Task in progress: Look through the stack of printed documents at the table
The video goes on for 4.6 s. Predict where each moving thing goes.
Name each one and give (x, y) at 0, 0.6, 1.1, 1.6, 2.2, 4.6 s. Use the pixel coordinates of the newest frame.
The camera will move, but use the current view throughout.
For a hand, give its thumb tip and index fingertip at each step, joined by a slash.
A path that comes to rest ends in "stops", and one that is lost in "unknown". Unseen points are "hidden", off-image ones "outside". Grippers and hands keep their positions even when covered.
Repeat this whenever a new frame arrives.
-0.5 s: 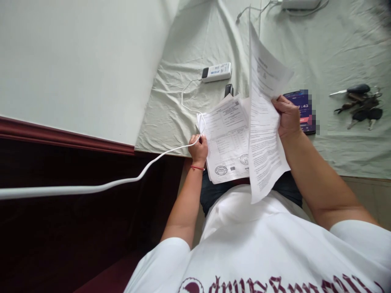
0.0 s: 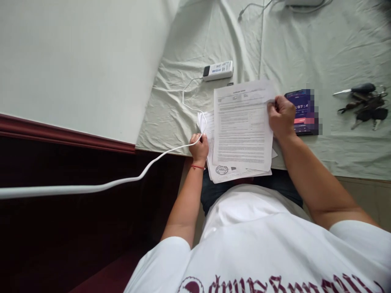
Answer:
stack of printed documents: (235, 145) (236, 140) (236, 138) (233, 139) (234, 134) (236, 129)
single printed sheet: (243, 129) (236, 143) hidden hidden hidden hidden
left hand: (202, 134)/(203, 142) (202, 133)/(203, 142) (203, 135)/(204, 142) (203, 135)/(204, 143) (205, 132)/(207, 139) (217, 149)/(220, 138)
right hand: (267, 100)/(268, 110) (252, 112)/(257, 119) (238, 109)/(237, 100) (238, 114)/(241, 114) (237, 127)/(241, 124) (256, 144)/(253, 135)

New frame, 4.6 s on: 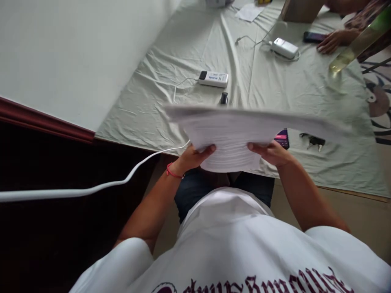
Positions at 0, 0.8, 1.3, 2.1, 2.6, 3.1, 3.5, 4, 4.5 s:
stack of printed documents: (232, 135) (231, 144) (238, 126) (234, 155) (237, 161) (237, 150) (239, 143) (235, 145) (236, 147)
left hand: (214, 151)/(214, 142) (212, 158)/(215, 147) (223, 138)/(218, 124) (216, 152)/(220, 155) (215, 154)/(214, 158) (217, 140)/(217, 143) (218, 138)/(217, 141) (214, 141)/(214, 143) (213, 141)/(214, 143)
right hand: (248, 151)/(244, 143) (246, 160)/(242, 152) unknown

